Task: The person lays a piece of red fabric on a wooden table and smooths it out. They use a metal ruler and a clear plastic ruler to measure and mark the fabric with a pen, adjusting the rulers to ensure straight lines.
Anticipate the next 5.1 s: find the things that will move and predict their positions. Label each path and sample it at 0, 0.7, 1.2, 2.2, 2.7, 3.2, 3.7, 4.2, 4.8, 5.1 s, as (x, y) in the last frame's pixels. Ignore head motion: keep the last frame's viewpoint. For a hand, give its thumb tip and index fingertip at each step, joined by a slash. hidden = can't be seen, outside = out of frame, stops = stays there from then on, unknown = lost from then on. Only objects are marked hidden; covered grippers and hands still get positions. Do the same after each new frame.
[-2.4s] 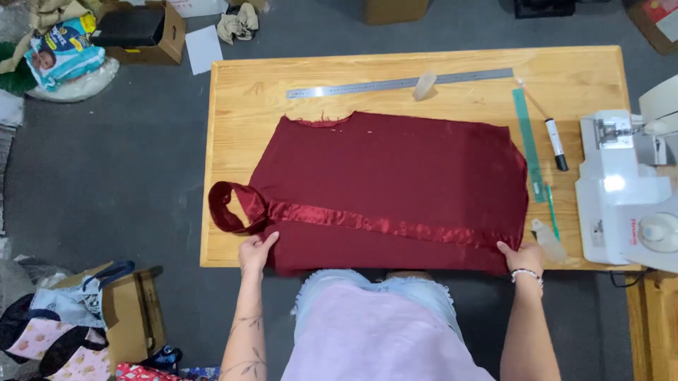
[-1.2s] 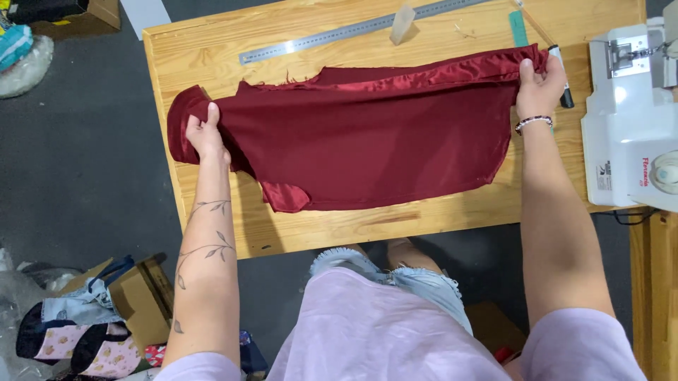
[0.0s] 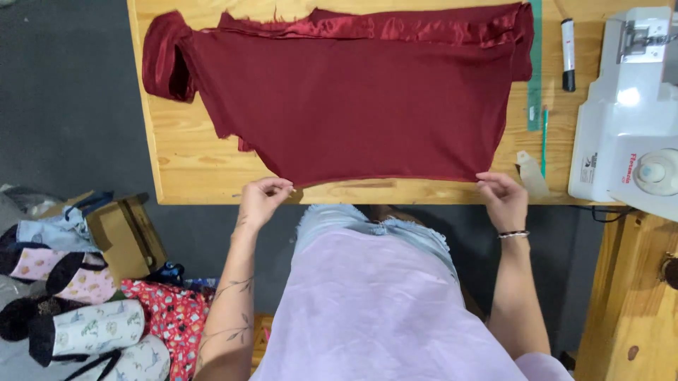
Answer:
dark red sleeveless shirt: (355, 95) (356, 93) (365, 60) (358, 89) (360, 88) (358, 90) (357, 92) (354, 87) (341, 94) (338, 96)
left hand: (291, 190)/(292, 183) (293, 152)/(289, 157) (272, 114)/(246, 95) (301, 173)/(276, 165) (408, 161)/(415, 135) (411, 168)/(414, 139) (309, 162)/(282, 143) (272, 135)/(280, 151) (206, 143)/(201, 141) (203, 146)/(201, 148)
right hand: (479, 184)/(479, 175) (476, 140)/(474, 155) (518, 101)/(534, 85) (478, 159)/(497, 149) (426, 148)/(445, 125) (429, 156)/(461, 129) (425, 158)/(456, 130) (423, 160)/(451, 132) (422, 161)/(449, 132) (420, 160)/(444, 133)

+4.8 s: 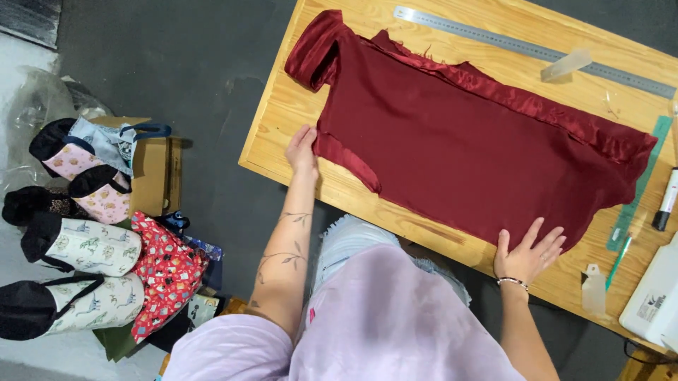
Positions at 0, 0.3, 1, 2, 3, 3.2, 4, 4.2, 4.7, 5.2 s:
dark red sleeveless shirt: (461, 143) (461, 144) (462, 145) (459, 146) (463, 145) (467, 146) (473, 147) (476, 148) (480, 146) (469, 140)
left hand: (315, 130)/(308, 126) (312, 132)/(307, 132) (316, 141)/(311, 143) (408, 222)/(415, 221) (469, 244)/(489, 242) (475, 246)/(499, 245) (462, 221)/(484, 198) (460, 219)/(483, 197) (462, 216)/(484, 193) (438, 209)/(455, 172)
right hand: (505, 232)/(542, 219) (504, 231)/(538, 218) (511, 233)/(542, 223) (425, 228)/(422, 221) (509, 243)/(532, 227) (524, 243)/(545, 226) (527, 226)/(564, 222) (491, 220)/(498, 208) (507, 230)/(538, 213) (523, 232)/(556, 218)

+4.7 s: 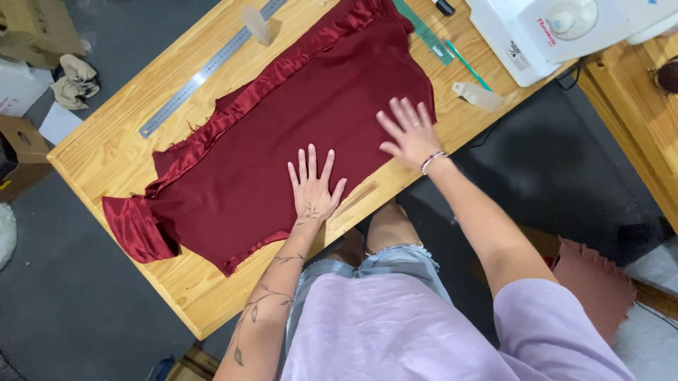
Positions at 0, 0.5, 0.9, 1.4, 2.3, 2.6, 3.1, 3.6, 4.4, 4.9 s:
dark red sleeveless shirt: (291, 132) (281, 138) (284, 142) (288, 142) (283, 153) (281, 150) (280, 152) (278, 146) (277, 136) (272, 131)
left hand: (345, 180)/(332, 151) (328, 196)/(302, 165) (262, 200)/(240, 184) (336, 196)/(320, 172) (246, 265)/(215, 258) (256, 267)/(221, 260) (239, 255)/(204, 251) (202, 198)/(195, 192) (187, 163)/(186, 157) (208, 143)/(185, 130)
right hand: (379, 146)/(378, 113) (387, 136)/(389, 102) (380, 143)/(385, 102) (338, 165)/(334, 140) (346, 152)/(353, 122) (340, 167)/(341, 137) (345, 172)/(346, 145) (312, 174)/(307, 167) (237, 135)/(227, 134) (216, 140)/(203, 121)

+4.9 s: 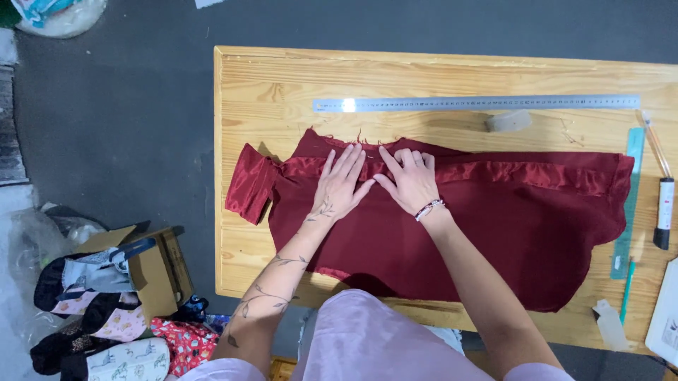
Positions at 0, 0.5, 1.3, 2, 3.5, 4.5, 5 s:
dark red sleeveless shirt: (434, 220) (434, 230) (425, 237) (425, 249) (419, 254) (457, 236) (449, 235)
left hand: (373, 180)/(364, 153) (362, 183)/(356, 155) (326, 275)/(330, 272) (272, 265)/(272, 261) (400, 310)/(404, 308) (458, 346)/(482, 316) (418, 333)/(424, 302)
right hand: (377, 177)/(381, 151) (385, 183)/(390, 157) (386, 287)/(383, 279) (371, 317)/(369, 311) (442, 326)/(441, 321) (520, 298)/(552, 276) (518, 297)/(549, 276)

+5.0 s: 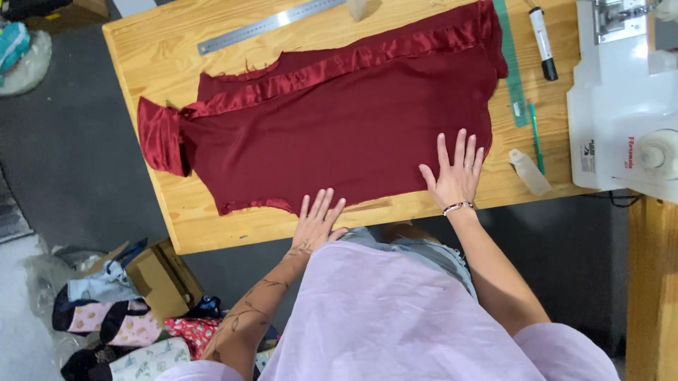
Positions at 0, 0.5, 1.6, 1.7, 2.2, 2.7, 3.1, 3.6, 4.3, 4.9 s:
long metal ruler: (307, 11) (307, 11) (340, 5) (345, 3) outside (326, 89) (362, 157) (353, 163) (343, 171) (347, 171)
left hand: (348, 231)/(346, 200) (335, 223)/(316, 197) (323, 237)/(313, 229) (319, 240)/(310, 231) (316, 236)/(309, 229) (313, 220)/(307, 212) (309, 210)/(303, 203) (316, 209)/(307, 202) stops
right hand: (420, 165)/(440, 135) (430, 159)/(448, 132) outside outside outside (378, 102)/(373, 82) (390, 163)/(383, 150) (384, 170)/(378, 158) (387, 177)/(381, 165) (389, 174)/(382, 165)

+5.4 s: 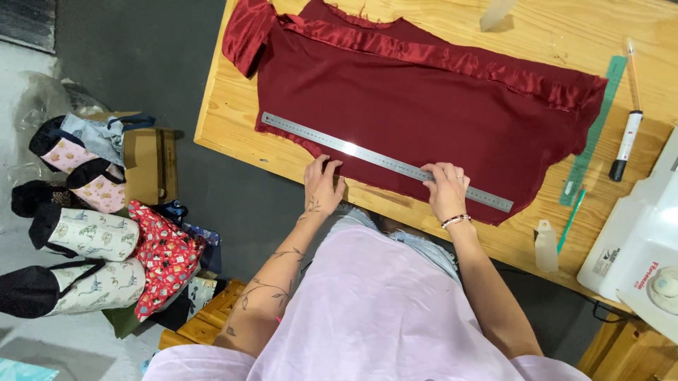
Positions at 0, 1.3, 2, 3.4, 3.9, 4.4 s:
clear green plastic ruler: (593, 131) (593, 131) (623, 113) (511, 241) (498, 234) (484, 237)
left hand: (341, 179)/(340, 164) (352, 185)/(359, 180) (376, 189)/(386, 189) (456, 245)/(482, 222) (463, 235)/(484, 224) (460, 241)/(482, 216)
right hand: (425, 183)/(424, 170) (483, 173)/(486, 166) (568, 172)/(585, 167) (449, 284)/(465, 279) (453, 281)/(464, 276) (445, 282)/(462, 280)

